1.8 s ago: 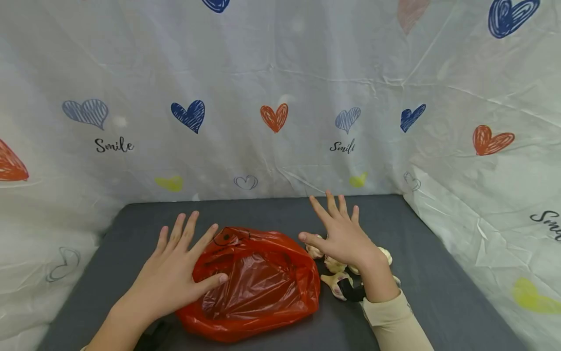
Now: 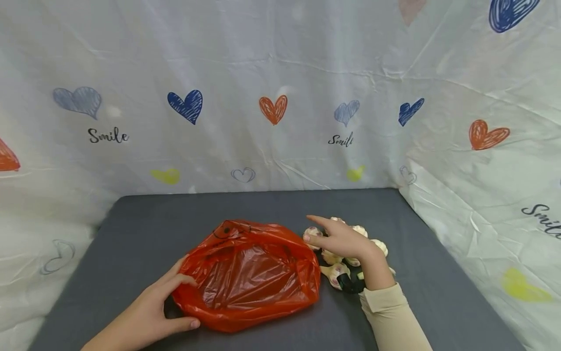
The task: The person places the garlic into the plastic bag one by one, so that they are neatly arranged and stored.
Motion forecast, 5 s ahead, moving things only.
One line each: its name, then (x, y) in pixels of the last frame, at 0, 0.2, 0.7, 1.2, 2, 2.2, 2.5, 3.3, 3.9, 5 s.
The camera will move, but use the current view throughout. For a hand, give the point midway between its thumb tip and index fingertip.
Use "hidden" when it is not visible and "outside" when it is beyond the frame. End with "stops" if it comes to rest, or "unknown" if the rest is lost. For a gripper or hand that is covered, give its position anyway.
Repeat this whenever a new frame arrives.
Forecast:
white and purple garlic bulb: (312, 237) (312, 237) (312, 237) (312, 236) (309, 226) (307, 224) (305, 222) (294, 222) (275, 230) (246, 244)
right hand: (303, 228) (303, 230) (304, 236) (306, 235) (304, 224) (303, 222) (301, 220) (291, 220) (271, 229) (241, 243)

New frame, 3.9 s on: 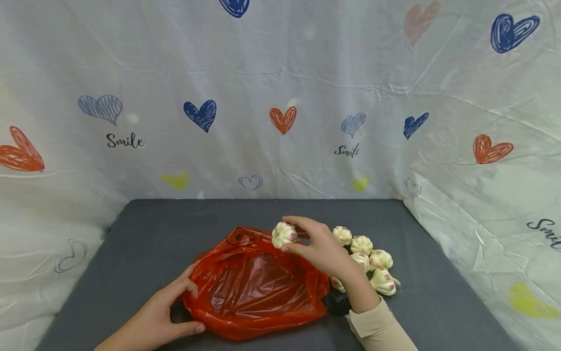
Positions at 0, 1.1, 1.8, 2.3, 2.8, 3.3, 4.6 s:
white and purple garlic bulb: (284, 235) (256, 248) (247, 257) (242, 263) (241, 267) (240, 272) (241, 272)
right hand: (279, 234) (250, 247) (241, 256) (236, 261) (234, 265) (233, 273) (238, 263)

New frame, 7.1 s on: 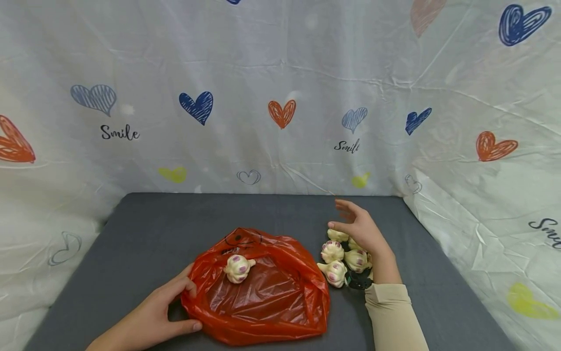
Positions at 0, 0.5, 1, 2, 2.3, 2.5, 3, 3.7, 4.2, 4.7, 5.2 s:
white garlic bulb: (338, 233) (338, 233) (338, 231) (336, 232) (336, 230) (334, 229) (330, 223) (317, 219) (305, 222) (292, 230) (284, 236)
right hand: (330, 212) (331, 217) (333, 224) (333, 225) (333, 224) (332, 223) (326, 219) (313, 216) (301, 218) (287, 228) (278, 234)

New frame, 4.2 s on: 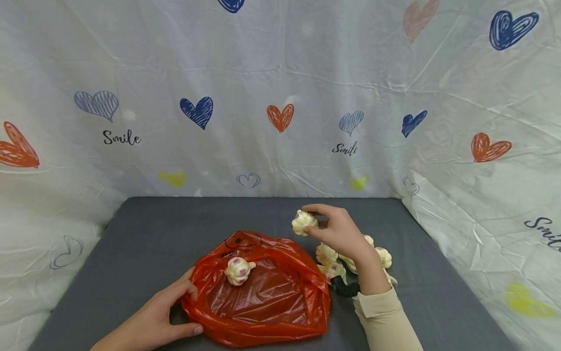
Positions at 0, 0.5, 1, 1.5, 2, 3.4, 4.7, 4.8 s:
white garlic bulb: (304, 223) (291, 231) (283, 237) (275, 244) (266, 252) (253, 263) (252, 270) (251, 270)
right hand: (300, 220) (286, 229) (278, 235) (269, 242) (261, 250) (246, 262) (239, 270) (240, 269)

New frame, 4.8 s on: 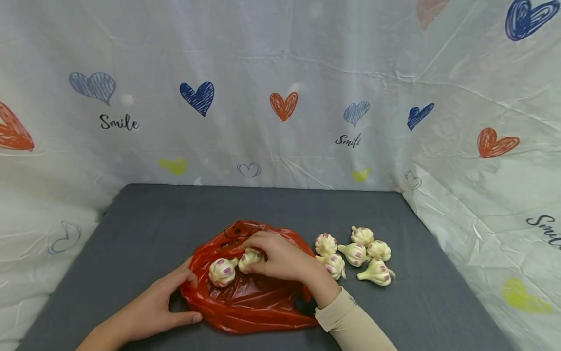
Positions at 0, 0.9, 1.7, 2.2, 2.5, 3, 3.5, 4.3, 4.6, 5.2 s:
white garlic bulb with stem: (362, 236) (362, 236) (362, 236) (362, 236) (362, 236) (362, 236) (362, 236) (362, 236) (360, 235) (343, 233)
right hand: (239, 259) (250, 244) (287, 220) (309, 214) (324, 211) (349, 208) (361, 213) (359, 226) (355, 228) (336, 229)

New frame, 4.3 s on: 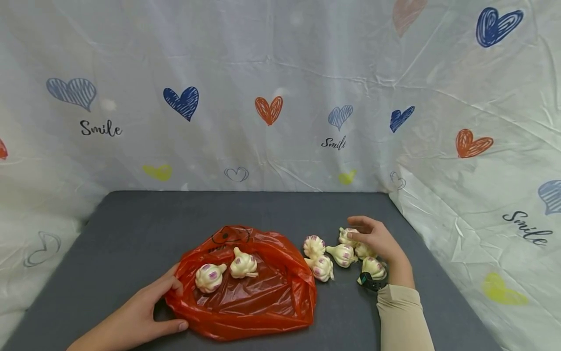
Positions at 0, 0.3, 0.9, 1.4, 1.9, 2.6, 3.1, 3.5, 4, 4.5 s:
white garlic bulb with stem: (349, 237) (347, 236) (330, 234) (319, 232) (318, 230) (319, 229) (320, 226) (318, 221) (313, 219) (305, 222)
right hand: (347, 227) (342, 230) (325, 230) (312, 228) (312, 227) (313, 224) (312, 221) (312, 218) (306, 216) (297, 220)

